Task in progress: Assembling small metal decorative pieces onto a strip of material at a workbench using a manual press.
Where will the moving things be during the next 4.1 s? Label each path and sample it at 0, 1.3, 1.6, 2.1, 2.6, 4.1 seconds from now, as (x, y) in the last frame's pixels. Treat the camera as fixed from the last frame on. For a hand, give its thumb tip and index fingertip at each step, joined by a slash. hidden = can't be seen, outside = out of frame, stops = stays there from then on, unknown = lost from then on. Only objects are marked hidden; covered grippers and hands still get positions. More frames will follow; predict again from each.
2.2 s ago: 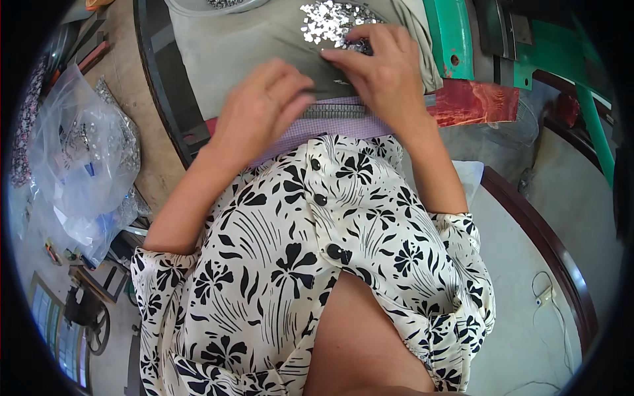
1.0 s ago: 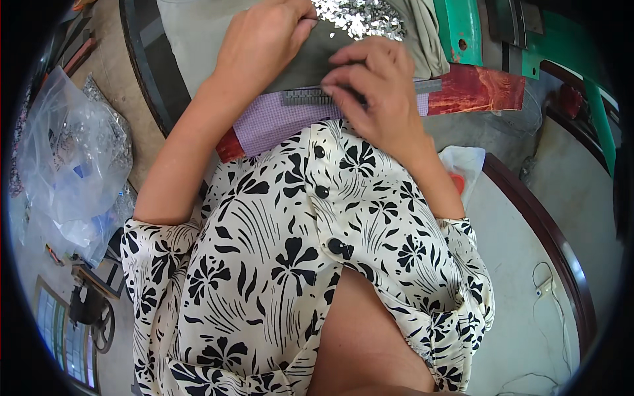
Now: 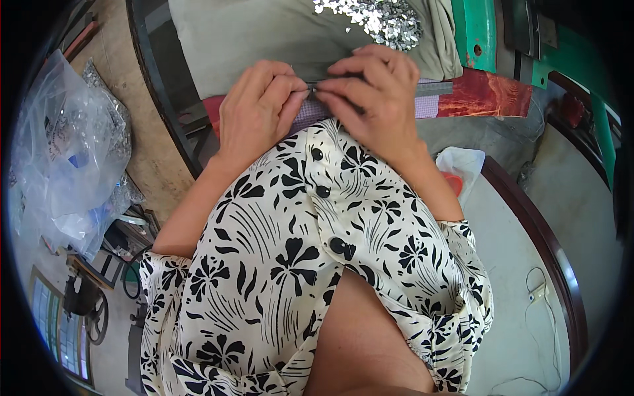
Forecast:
left hand: (299, 95)/(295, 88) (259, 55)/(255, 48) (249, 60)/(254, 47) (278, 60)/(277, 49) (300, 96)/(295, 90) (315, 96)/(313, 85)
right hand: (328, 94)/(327, 85) (302, 64)/(301, 57) (314, 46)/(316, 39) (333, 64)/(338, 54) (338, 103)/(338, 96) (341, 97)/(342, 89)

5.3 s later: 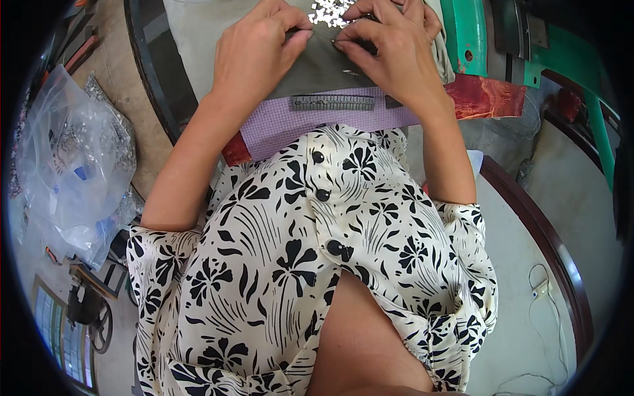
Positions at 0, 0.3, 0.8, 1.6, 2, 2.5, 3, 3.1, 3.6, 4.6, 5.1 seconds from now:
left hand: (302, 34)/(299, 26) (287, 60)/(284, 56) (297, 104)/(294, 98) (306, 106)/(304, 99) (300, 114)/(301, 96) (296, 112)/(293, 95) (293, 30)/(293, 18) (296, 21)/(297, 11) (301, 36)/(297, 29) (294, 82)/(289, 78) (318, 100)/(316, 95)
right hand: (341, 44)/(349, 36) (343, 40)/(351, 35) (349, 99)/(351, 92) (332, 105)/(331, 99) (329, 31)/(334, 23) (340, 34)/(348, 31) (334, 31)/(343, 24) (327, 26)/(338, 20) (347, 60)/(351, 52) (327, 14)/(331, 7) (352, 94)/(357, 90)

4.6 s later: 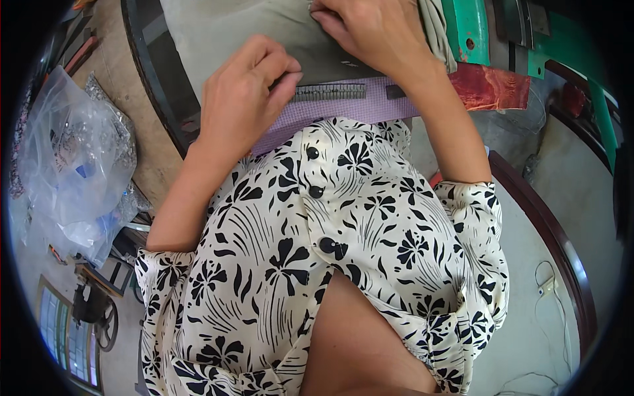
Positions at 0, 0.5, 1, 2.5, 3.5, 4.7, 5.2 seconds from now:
left hand: (292, 76)/(287, 71) (317, 93)/(315, 88) (316, 96)/(316, 88) (299, 34)/(298, 26) (282, 48)/(284, 40) (318, 95)/(315, 88) (312, 86)/(310, 77)
right hand: (322, 7)/outside (351, 86)/(355, 81) (346, 95)/(352, 93) (331, 21)/(335, 15) (335, 36)/(343, 27) (352, 98)/(352, 90) (353, 60)/(355, 52)

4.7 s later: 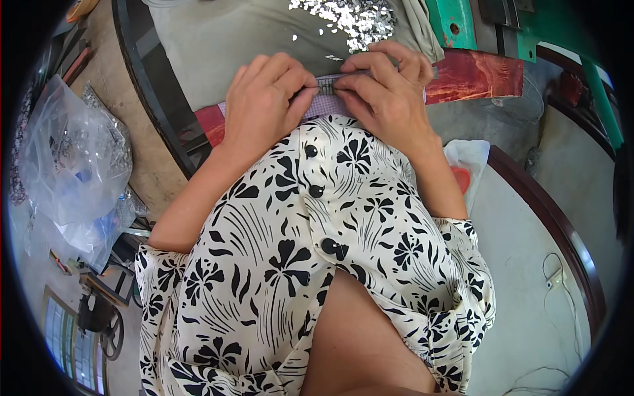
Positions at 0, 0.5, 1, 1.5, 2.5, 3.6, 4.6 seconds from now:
left hand: (310, 92)/(306, 85) (302, 82)/(300, 74) (284, 44)/(284, 36) (282, 49)/(281, 40) (316, 87)/(314, 79) (264, 111)/(258, 86) (294, 73)/(290, 64)
right hand: (344, 93)/(342, 85) (342, 55)/(343, 47) (337, 39)/(343, 35) (354, 91)/(354, 85) (362, 88)/(362, 81) (344, 67)/(345, 63) (348, 64)/(351, 60)

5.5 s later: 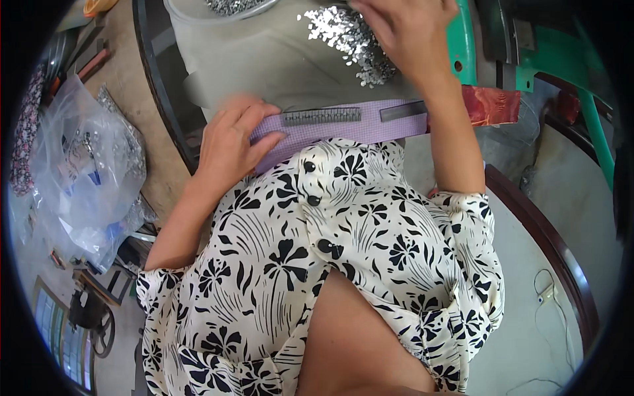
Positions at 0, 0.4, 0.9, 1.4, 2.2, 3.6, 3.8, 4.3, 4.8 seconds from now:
slotted gray metal strip: (322, 116) (322, 116) (321, 95) (318, 91) (321, 102) stops
left hand: (275, 137)/(272, 113) (280, 131)/(279, 112) (273, 108)/(278, 91) (285, 106)/(300, 92) (281, 114)/(282, 94) stops
right hand: (365, 12)/(363, 5) (364, 126)/(361, 107) (363, 104)/(361, 88) (362, 102)/(359, 84) (363, 113)/(364, 96) (356, 107)/(356, 103) (356, 107)/(354, 103) (368, 109)/(370, 92) (361, 109)/(363, 90)

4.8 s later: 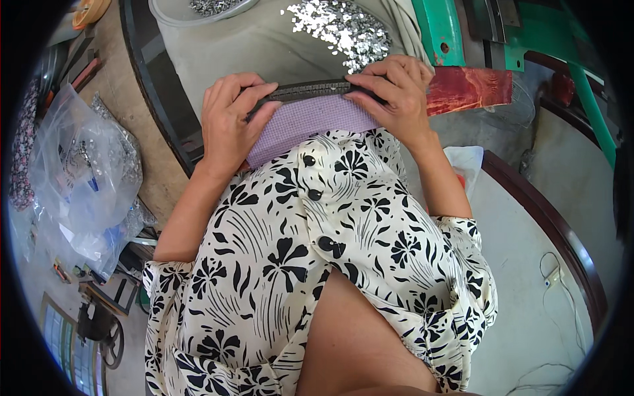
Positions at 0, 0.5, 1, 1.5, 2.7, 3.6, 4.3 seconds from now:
left hand: (273, 106)/(272, 86) (272, 112)/(271, 91) (272, 112)/(271, 92) (270, 111)/(271, 88) outside outside outside
right hand: (352, 97)/(352, 77) (350, 102)/(351, 83) (352, 104)/(353, 86) (341, 96)/(343, 90) outside outside outside

